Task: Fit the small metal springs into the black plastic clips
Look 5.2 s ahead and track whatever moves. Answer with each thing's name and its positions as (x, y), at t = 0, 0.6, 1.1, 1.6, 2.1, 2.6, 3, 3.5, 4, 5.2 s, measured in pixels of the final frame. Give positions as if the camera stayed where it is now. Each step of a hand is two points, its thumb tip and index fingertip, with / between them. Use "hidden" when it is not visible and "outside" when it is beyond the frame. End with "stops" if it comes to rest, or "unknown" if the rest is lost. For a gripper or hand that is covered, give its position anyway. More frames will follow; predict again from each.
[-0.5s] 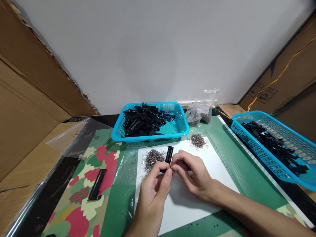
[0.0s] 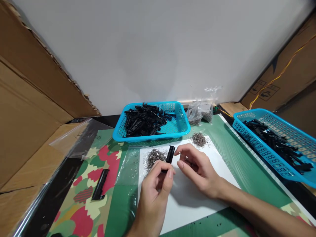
black plastic clip: (169, 159) (169, 156) (169, 160) (170, 159) (170, 160) (173, 160) (175, 162) (178, 161) (178, 165) (182, 170)
left hand: (173, 171)/(173, 177) (169, 166)/(172, 166) (177, 171)/(169, 157) (176, 172)/(169, 160) (175, 173)/(172, 160) (177, 175)/(177, 160) (167, 170)/(177, 163) (172, 169)/(165, 152) (172, 170)/(173, 165) (175, 174)/(178, 175)
right hand: (179, 165)/(175, 160) (178, 161)/(178, 165) (180, 167)/(174, 168) (176, 171)/(174, 173) (177, 172)/(173, 174) (175, 173)/(176, 172) (176, 171)/(174, 164) (184, 160)/(178, 163) (186, 158)/(180, 156) (179, 157)/(181, 158)

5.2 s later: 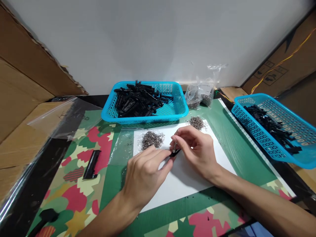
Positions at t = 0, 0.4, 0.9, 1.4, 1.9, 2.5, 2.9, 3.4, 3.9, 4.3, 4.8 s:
thin metal pin tool: (176, 138) (176, 140) (175, 138) (177, 143) (177, 138) (183, 136) hidden hidden hidden hidden hidden
right hand: (173, 139)/(175, 140) (175, 137)/(176, 138) (174, 142)/(173, 144) (176, 142)/(175, 150) (175, 142)/(173, 152) (182, 133)/(179, 138) (185, 139)/(182, 143) (183, 149)/(178, 155) (188, 152)/(182, 156) (187, 151)/(183, 156) (186, 150)/(182, 155)

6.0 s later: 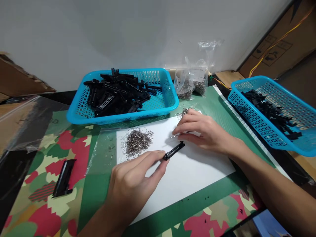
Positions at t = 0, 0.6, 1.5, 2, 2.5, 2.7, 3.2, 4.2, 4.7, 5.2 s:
black plastic clip: (174, 151) (170, 156) (170, 157) (170, 157) (175, 153) (175, 155) (161, 140) hidden hidden hidden
thin metal pin tool: hidden hidden (173, 143) (173, 143) (185, 122) (189, 119) hidden hidden hidden hidden
left hand: (162, 160)/(164, 157) (163, 162)/(165, 161) (163, 164)/(167, 162) (164, 163)/(166, 163) (165, 163)/(169, 160) (165, 167)/(169, 162) (149, 153)/(143, 138) (161, 182)/(173, 183) unknown
right hand: (178, 135)/(174, 138) (164, 144)/(167, 146) (167, 146)/(168, 154) (165, 146)/(167, 155) (177, 125)/(178, 130) (187, 111)/(182, 115) (171, 132)/(170, 134) (165, 95)/(159, 96) (137, 102)/(133, 102) (128, 128)/(130, 129)

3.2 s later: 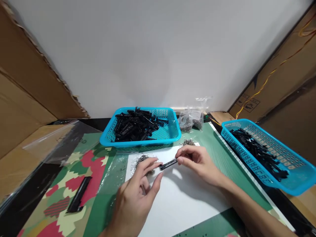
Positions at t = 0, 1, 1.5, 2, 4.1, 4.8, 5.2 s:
black plastic clip: hidden hidden hidden (142, 143) (163, 184) (164, 185) (162, 183)
left hand: (159, 175)/(155, 161) (166, 204)/(176, 208) unknown
right hand: (177, 157)/(176, 159) (175, 129)/(170, 129) (152, 131)/(149, 131) (151, 151)/(151, 152) (189, 165)/(188, 163) (192, 172)/(192, 172) (189, 171)/(191, 170)

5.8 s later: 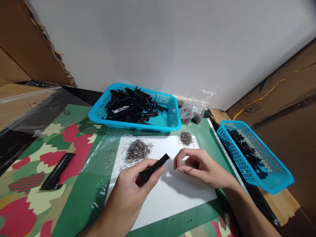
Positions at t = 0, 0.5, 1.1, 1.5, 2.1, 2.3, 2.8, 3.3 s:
black plastic clip: (155, 168) (158, 174) (159, 175) (151, 165) (154, 168) (159, 172) (159, 166) (163, 172)
small metal spring: hidden hidden hidden (164, 171) (164, 167) (173, 157) (177, 151) (170, 166)
left hand: (163, 168)/(162, 171) (168, 174)/(167, 182) (167, 176)/(168, 182) (161, 164)/(159, 172) (163, 167)/(159, 171) (163, 174)/(153, 178) (156, 169)/(161, 161) (162, 177)/(161, 185)
right hand: (178, 171)/(179, 171) (168, 186)/(176, 170) (168, 182)/(179, 175) (166, 172)/(165, 175) (164, 173)/(167, 174) (175, 158)/(175, 162) (177, 154)/(179, 158) (174, 169)/(176, 173)

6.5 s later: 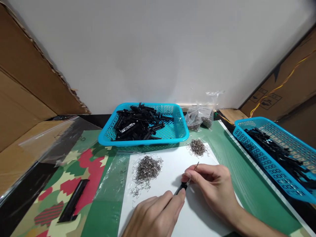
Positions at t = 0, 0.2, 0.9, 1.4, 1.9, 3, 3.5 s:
black plastic clip: (181, 189) (182, 191) outside outside outside outside outside
small metal springs: hidden hidden hidden (148, 202) (166, 190) (169, 195) (167, 205)
left hand: (176, 206)/(187, 194) (179, 205)/(190, 194) outside outside outside outside outside
right hand: (187, 173)/(185, 184) (187, 175)/(184, 182) (178, 179)/(173, 182) (158, 204)/(150, 203) (172, 190)/(169, 192) (171, 190)/(172, 192) (174, 184)/(170, 188)

